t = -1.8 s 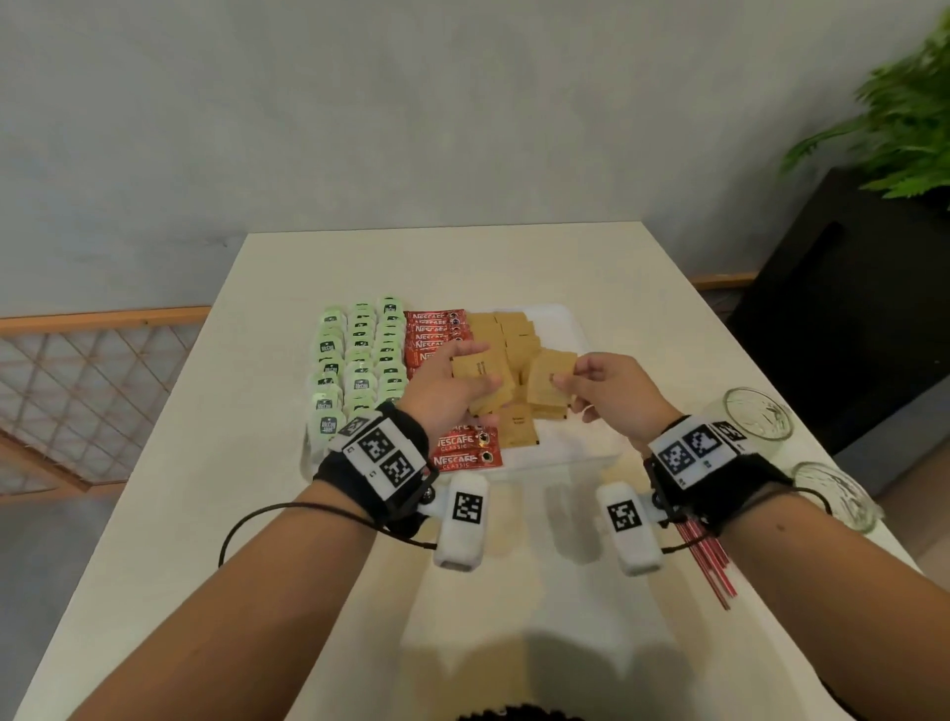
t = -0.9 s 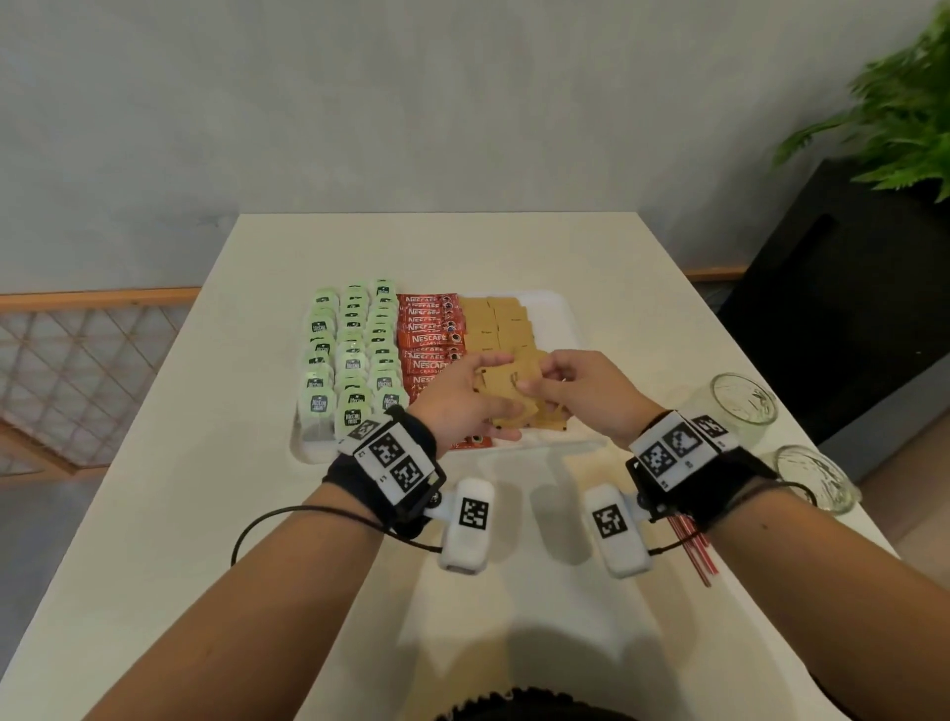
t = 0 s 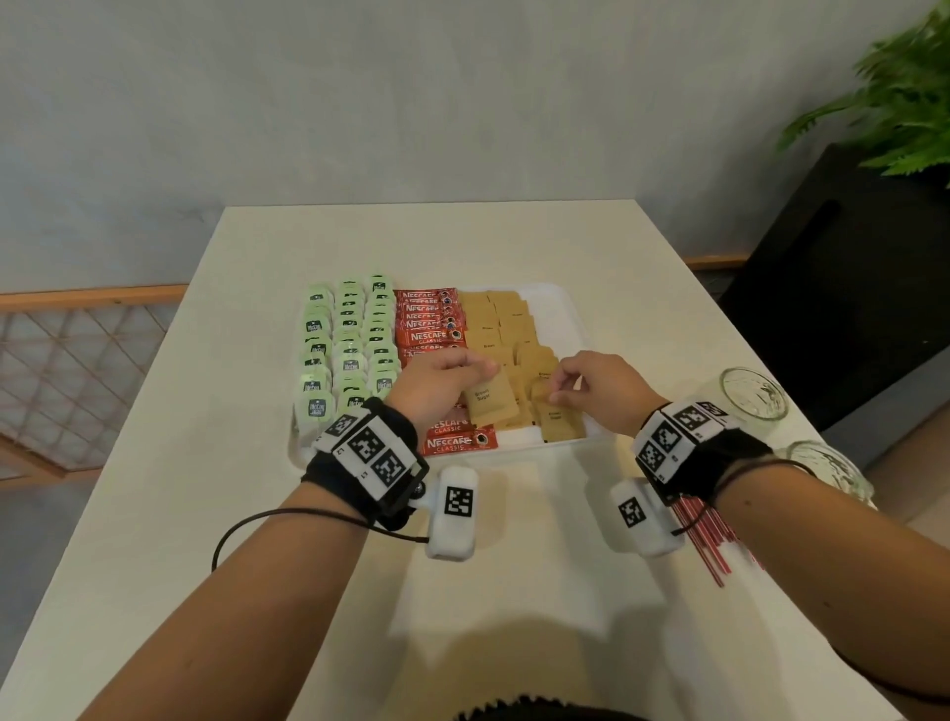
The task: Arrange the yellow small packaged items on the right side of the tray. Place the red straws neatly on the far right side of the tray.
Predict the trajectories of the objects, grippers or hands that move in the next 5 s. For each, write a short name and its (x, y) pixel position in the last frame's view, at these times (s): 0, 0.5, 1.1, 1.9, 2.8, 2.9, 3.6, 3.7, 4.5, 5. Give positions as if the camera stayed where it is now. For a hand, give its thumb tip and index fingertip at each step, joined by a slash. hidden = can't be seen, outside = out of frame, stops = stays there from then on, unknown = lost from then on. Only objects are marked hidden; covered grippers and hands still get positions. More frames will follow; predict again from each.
yellow sugar packet: (491, 398) (520, 403) (519, 411) (517, 421) stops
bundle of red straws: (715, 528) (715, 528) (715, 528) (715, 528) (653, 519) (642, 525) (638, 507) (637, 509) (511, 416) (557, 445)
bundle of red straws: (704, 546) (704, 546) (704, 546) (704, 546) (650, 518) (637, 517) (608, 508) stops
left hand: (493, 364)/(499, 368) (536, 373)/(531, 378) (587, 422)/(566, 389) (657, 506)/(630, 496) (586, 483)/(583, 470) (591, 493)/(583, 481) (581, 468)/(576, 471) (580, 471)/(574, 474) (525, 357)/(533, 378) (567, 397)/(550, 415)
right hand: (552, 396)/(555, 392) (522, 407)/(548, 416) (602, 437)/(612, 426) (701, 459)/(692, 473) (623, 516)/(619, 452) (610, 518)/(608, 474) (611, 474)/(604, 470) (612, 474)/(602, 470) (512, 472)/(519, 327) (525, 451)/(535, 327)

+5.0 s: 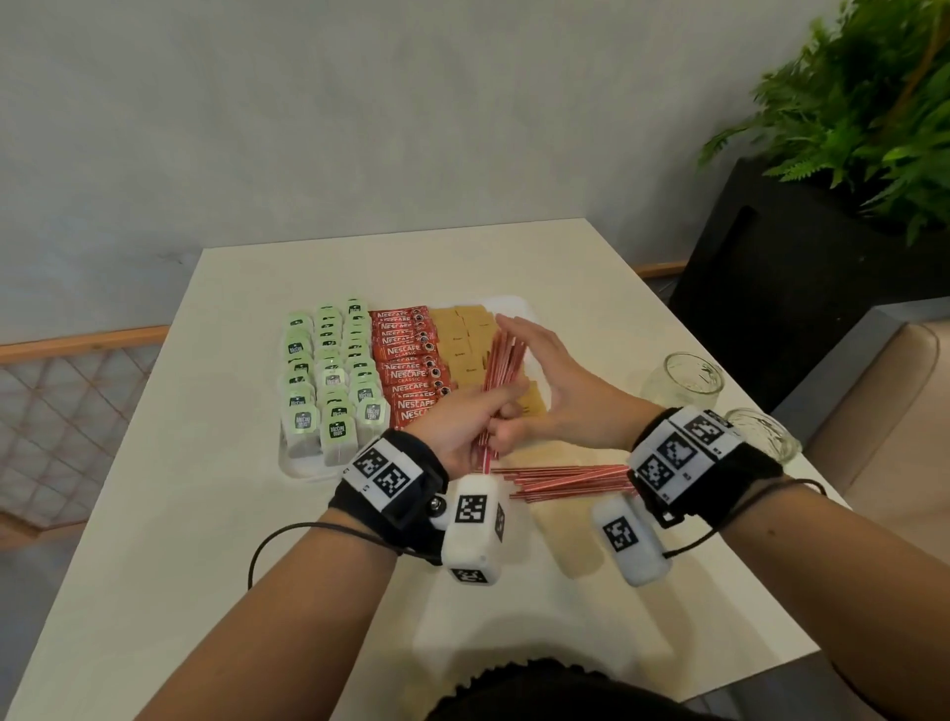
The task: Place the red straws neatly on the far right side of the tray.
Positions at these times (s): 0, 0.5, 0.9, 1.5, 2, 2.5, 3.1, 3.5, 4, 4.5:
bundle of red straws: (497, 391) (512, 426) (532, 419) (560, 407) (563, 399) (575, 427) (560, 405) (566, 405) (537, 369) (565, 377)
left hand: (527, 385)/(513, 400) (552, 415)/(536, 425) (564, 440)/(545, 439) (560, 406)/(547, 404) (525, 352)/(550, 362) (599, 455)/(567, 463) (586, 429)/(558, 440) (592, 431)/(563, 438) (573, 352)/(563, 365) (593, 346)/(588, 363)
right hand: (492, 432)/(493, 326) (546, 338)/(519, 353) (539, 366)/(538, 406) (585, 377)/(599, 415) (608, 371)/(624, 413) (590, 390)/(624, 414) (606, 318)/(568, 322) (608, 323)/(566, 328) (544, 437)/(570, 295) (569, 446)/(591, 311)

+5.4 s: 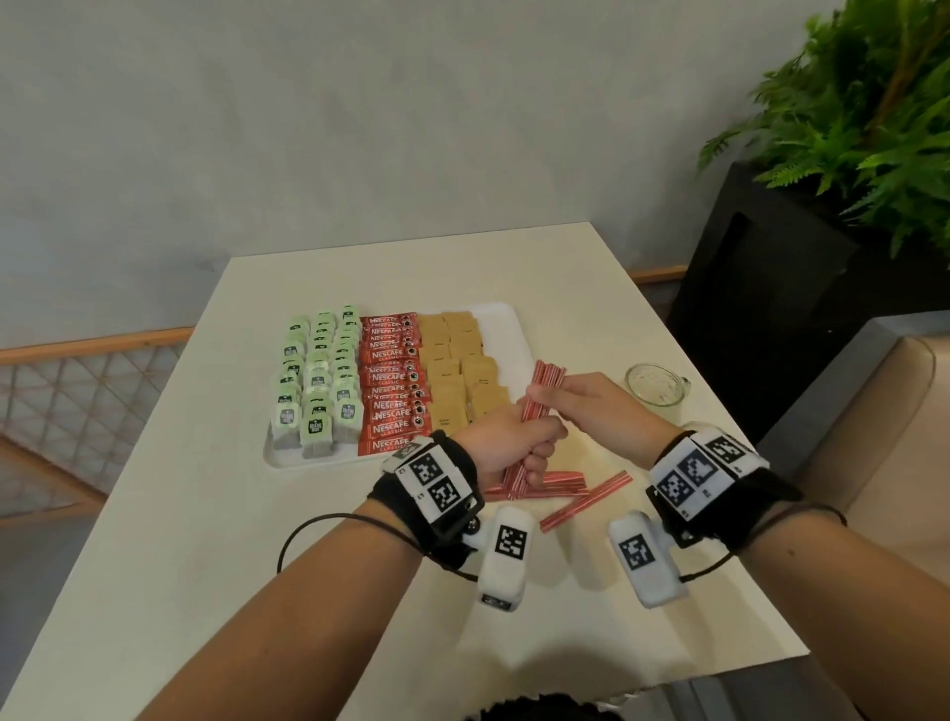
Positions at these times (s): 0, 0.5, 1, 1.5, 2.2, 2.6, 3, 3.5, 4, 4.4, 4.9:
bundle of red straws: (531, 424) (503, 323) (501, 330) stops
left hand: (565, 433)/(555, 433) (523, 335)/(507, 346) (507, 337)/(500, 339) (490, 335)/(497, 328) (516, 364)/(499, 313) (514, 357)/(497, 308) (507, 370)/(487, 311) (511, 367)/(489, 313) (512, 364)/(496, 314) (520, 377)/(525, 352) (490, 471)/(503, 458)
right hand: (526, 385)/(541, 422) (492, 301)/(508, 318) (494, 313)/(509, 315) (506, 332)/(490, 314) (507, 376)/(502, 316) (512, 368)/(503, 312) (517, 371)/(508, 306) (512, 366)/(509, 306) (505, 361)/(501, 309) (544, 424)/(530, 363) (633, 492)/(606, 458)

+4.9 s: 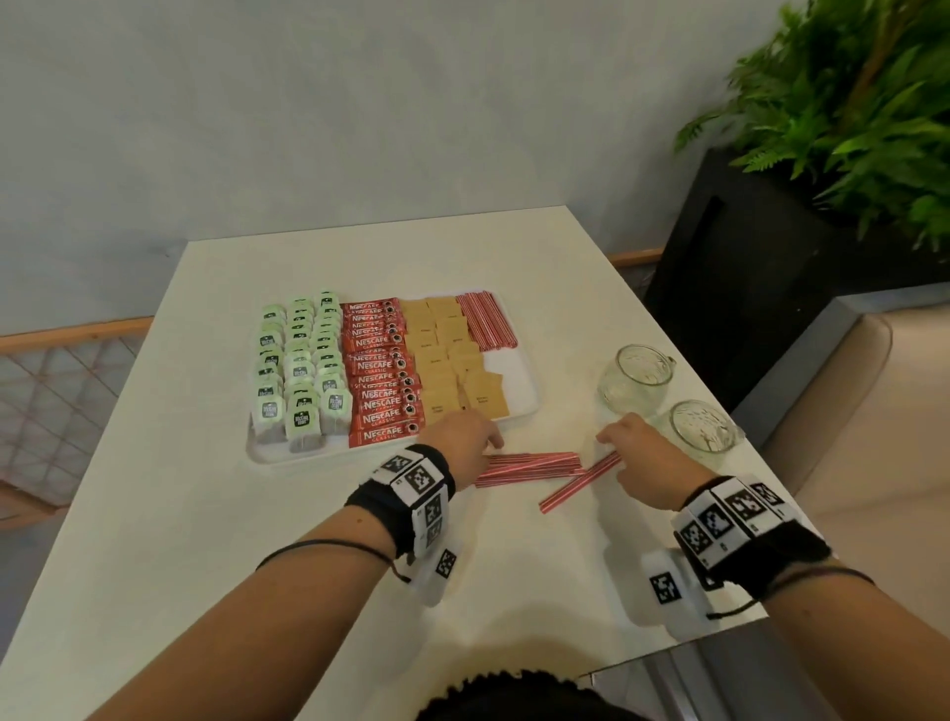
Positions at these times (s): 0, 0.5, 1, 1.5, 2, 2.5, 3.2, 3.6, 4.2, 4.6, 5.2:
bundle of red straws: (530, 468) (549, 468) (550, 485) (558, 484) (556, 474) (554, 480) (538, 407) (531, 402) (555, 433) (562, 427) (549, 393)
left hand: (487, 456)/(499, 442) (535, 471)/(522, 449) (537, 483)/(530, 471) (539, 498)/(534, 477) (537, 484)/(539, 456) (523, 473)/(519, 461) (555, 396)/(560, 418) (553, 363)/(560, 387) (584, 424)/(572, 446) (597, 443)/(569, 455) (534, 413)/(508, 420)
right hand: (627, 469)/(598, 438) (570, 484)/(578, 454) (550, 489)/(551, 478) (557, 500)/(557, 483) (552, 497)/(568, 494) (551, 495)/(559, 497) (546, 440)/(578, 315) (529, 478)/(540, 334) (576, 341)/(554, 352) (573, 346)/(565, 394) (593, 351)/(602, 391)

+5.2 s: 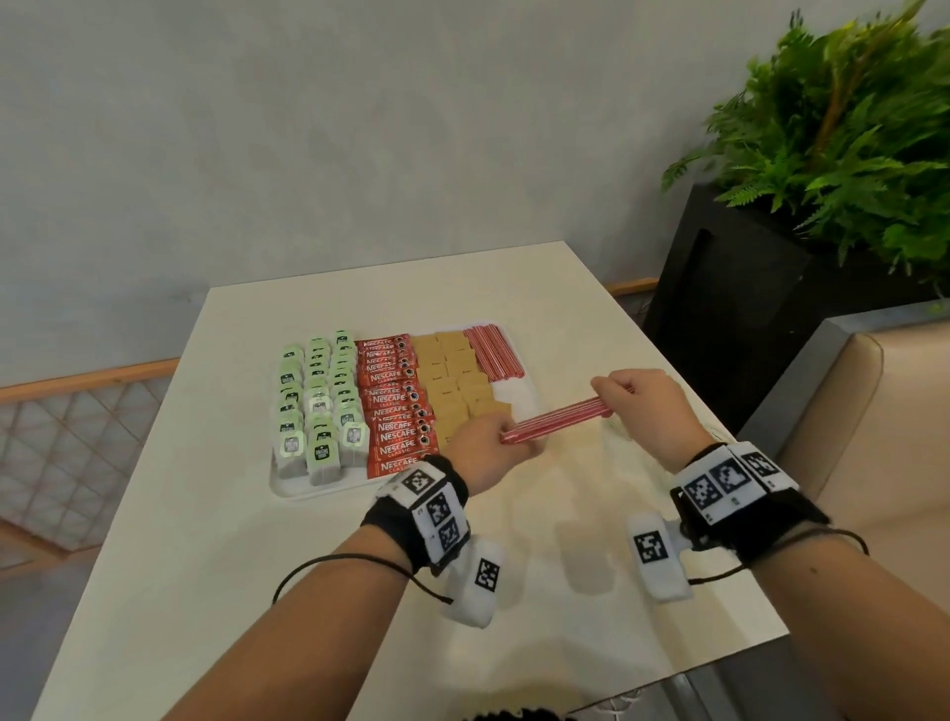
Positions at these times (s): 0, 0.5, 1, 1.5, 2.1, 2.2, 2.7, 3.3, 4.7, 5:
bundle of red straws: (557, 421) (558, 426) (567, 419) (510, 382) (527, 364) (524, 347) (517, 391) (518, 397) (519, 396) (514, 374)
left hand: (544, 440)/(520, 448) (545, 392)/(556, 426) (592, 438)/(561, 457) (528, 358)/(519, 378) (542, 392)/(545, 397) (544, 379)/(540, 387) (513, 418)/(506, 384) (531, 413)/(505, 361) (536, 420)/(496, 365) (533, 419)/(495, 360)
right hand: (596, 379)/(607, 417) (577, 386)/(599, 418) (603, 338)/(571, 347) (512, 427)/(533, 314) (512, 363)/(516, 386) (516, 344)/(520, 367) (500, 385)/(510, 391) (519, 407)/(511, 370) (519, 404)/(510, 369) (519, 394)/(511, 361)

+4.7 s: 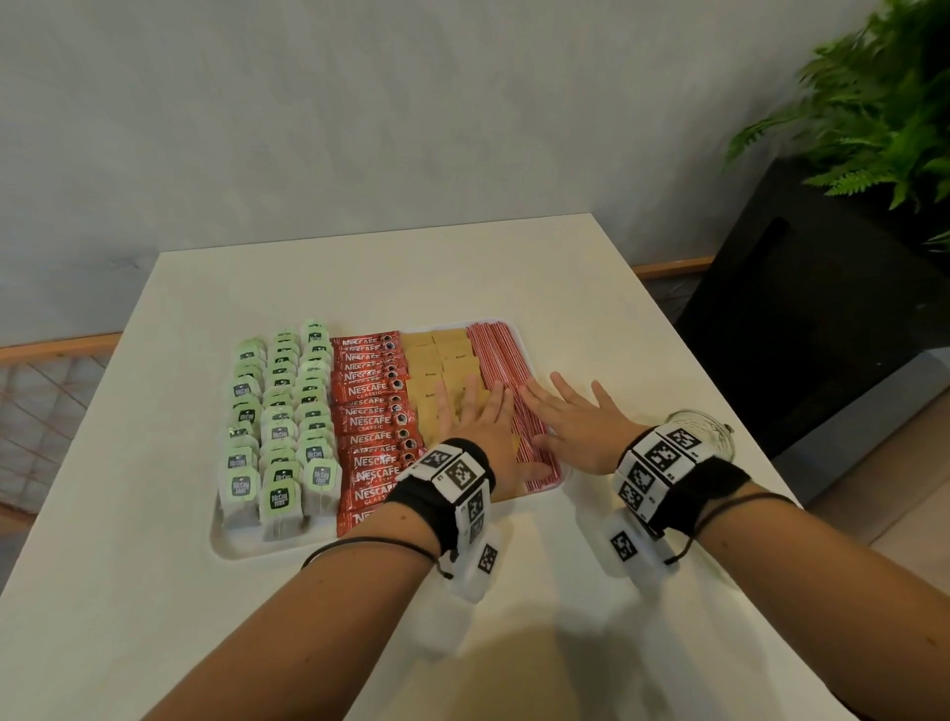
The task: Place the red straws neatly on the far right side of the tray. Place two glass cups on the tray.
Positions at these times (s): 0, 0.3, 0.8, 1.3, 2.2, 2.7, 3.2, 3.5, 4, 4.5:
bundle of red straws: (534, 440) (530, 407) stops
white tray of packets: (386, 430) (386, 430) (386, 430) (390, 425) (400, 376) stops
clear glass cup: (768, 536) (768, 536) (768, 536) (768, 536) (768, 536) (768, 536) (743, 544) (688, 540) (553, 437) (488, 338)
clear glass cup: (695, 440) (695, 440) (695, 440) (695, 440) (695, 440) (695, 440) (695, 440) (695, 440) (668, 437) (584, 333)
left hand: (553, 462)/(506, 383) (549, 462)/(504, 378) (480, 517)/(388, 411) (344, 530)/(227, 447) (360, 456)/(270, 367) (559, 498)/(505, 380) (698, 595)/(646, 482) (746, 613)/(663, 483) (595, 480)/(545, 404) (530, 364)/(478, 308)
right hand: (532, 436)/(522, 387) (533, 426)/(524, 380) (454, 526)/(533, 386) (446, 516)/(532, 379) (464, 460)/(533, 338) (669, 519)/(717, 382) (755, 584)/(766, 471) (722, 512)/(746, 455) (666, 470)/(691, 387) (579, 353)/(609, 295)

